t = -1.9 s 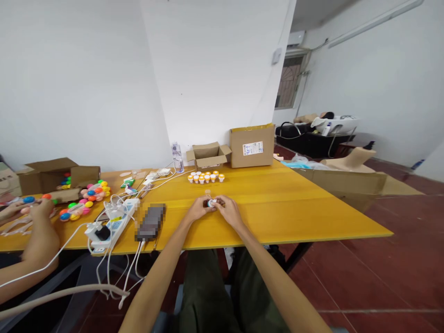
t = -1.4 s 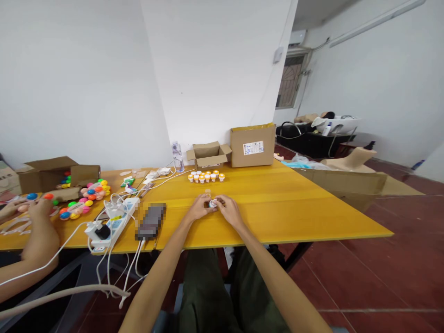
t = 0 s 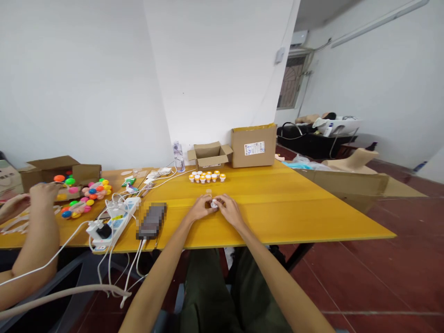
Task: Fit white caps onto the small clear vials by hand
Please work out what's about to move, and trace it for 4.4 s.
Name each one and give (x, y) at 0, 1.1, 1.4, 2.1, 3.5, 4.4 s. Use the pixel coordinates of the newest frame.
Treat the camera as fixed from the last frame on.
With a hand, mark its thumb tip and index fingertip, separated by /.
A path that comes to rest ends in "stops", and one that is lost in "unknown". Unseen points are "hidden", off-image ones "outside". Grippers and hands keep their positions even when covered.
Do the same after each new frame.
clear plastic cap: (209, 191) (209, 191) (209, 191) (209, 191) (221, 200) (213, 201)
left hand: (217, 209)/(216, 207) (211, 208)/(213, 202) (210, 208)/(214, 201) (208, 207)/(211, 200) (215, 208)/(212, 207) (217, 209)/(213, 208)
right hand: (215, 201)/(211, 203) (220, 198)/(215, 203) (220, 198)/(215, 203) (217, 198)/(212, 196) (221, 200)/(216, 195) (213, 200)/(208, 203)

